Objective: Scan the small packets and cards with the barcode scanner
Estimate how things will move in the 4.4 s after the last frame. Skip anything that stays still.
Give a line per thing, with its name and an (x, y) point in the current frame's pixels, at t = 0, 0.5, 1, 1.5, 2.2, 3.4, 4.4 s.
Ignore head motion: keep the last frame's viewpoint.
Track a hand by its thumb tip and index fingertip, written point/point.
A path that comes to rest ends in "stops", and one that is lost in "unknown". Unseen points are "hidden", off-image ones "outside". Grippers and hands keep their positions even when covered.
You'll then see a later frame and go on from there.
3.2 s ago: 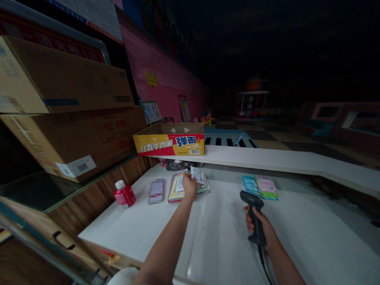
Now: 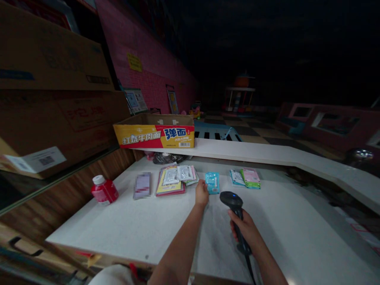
black handheld barcode scanner: (237, 216) (242, 213) (245, 203) (247, 205) (246, 206) (257, 201) (255, 200)
turquoise sachet: (212, 183) (212, 183) (214, 183) (206, 180) (172, 175) stops
silver-white sachet: (236, 177) (236, 177) (236, 177) (236, 177) (236, 177) (238, 175) (225, 181)
left hand: (205, 185)/(207, 185) (205, 186)/(207, 185) (207, 185)/(208, 185) (198, 181)/(196, 183) (171, 178)/(170, 172) (230, 179)/(231, 180) (218, 182)/(216, 185)
right hand: (227, 209)/(232, 217) (233, 205)/(236, 211) (239, 198)/(237, 197) (243, 200)/(239, 199) (242, 200)/(238, 200) (252, 193)/(252, 197) (249, 193)/(249, 198)

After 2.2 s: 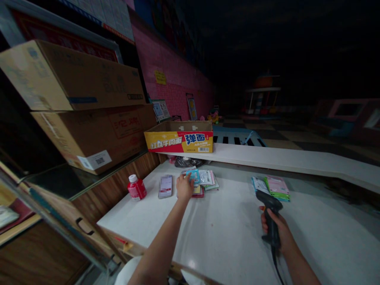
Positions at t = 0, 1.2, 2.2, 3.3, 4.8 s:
black handheld barcode scanner: (271, 216) (285, 212) (282, 211) (272, 214) (275, 213)
silver-white sachet: (259, 185) (261, 182) (245, 187) (242, 193) (200, 172)
left hand: (192, 179)/(190, 174) (251, 185)/(253, 186) (239, 187)/(236, 190) (233, 191)/(235, 193) (199, 169)/(198, 173)
right hand: (266, 209)/(261, 208) (278, 202)/(279, 207) (274, 202)/(275, 208) (262, 207)/(264, 210) (271, 205)/(265, 206)

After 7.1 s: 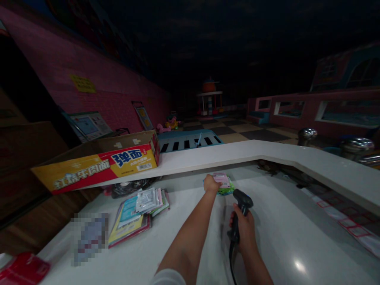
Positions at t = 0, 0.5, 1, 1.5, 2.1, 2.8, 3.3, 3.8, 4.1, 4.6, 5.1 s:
black handheld barcode scanner: (239, 213) (235, 215) (216, 231) (216, 248) (222, 223) (226, 224) (227, 224) (226, 222) (225, 221) (240, 217) (240, 215)
pink sachet: (221, 180) (196, 194) (185, 203) (185, 203) (186, 202) (145, 201) (131, 213) (131, 210) stops
left hand: (222, 185)/(213, 179) (197, 200)/(192, 201) (183, 211)/(184, 209) (181, 212)/(184, 211) (183, 212)/(184, 211) (140, 213)/(140, 208) (127, 219)/(123, 214) (140, 220)/(132, 210) (171, 211)/(170, 202) (218, 197)/(216, 189) (217, 193)/(218, 191)
right hand: (233, 202)/(235, 211) (227, 206)/(230, 212) (205, 226)/(209, 225) (205, 240)/(212, 247) (214, 218)/(215, 216) (220, 220)/(218, 217) (221, 220)/(219, 218) (221, 219)/(219, 218) (219, 215)/(219, 215) (238, 204)/(236, 209) (239, 203)/(236, 209)

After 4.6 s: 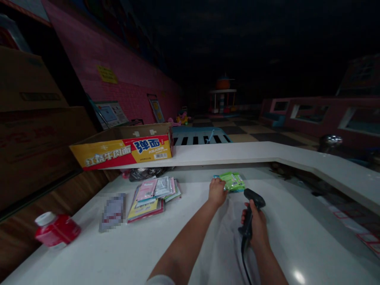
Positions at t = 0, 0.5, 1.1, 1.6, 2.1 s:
black handheld barcode scanner: (251, 211) (250, 210) (250, 211) (250, 213) (231, 221)
green sachet: (229, 181) (230, 180) (207, 189) (193, 203) (186, 197)
left hand: (227, 191)/(226, 184) (227, 187)/(228, 186) (203, 190)/(205, 189) (190, 206)/(186, 197) (183, 202)/(185, 201)
right hand: (250, 199)/(246, 205) (251, 199)/(246, 204) (248, 200)/(245, 205) (247, 203)/(245, 207) (221, 215)/(225, 216)

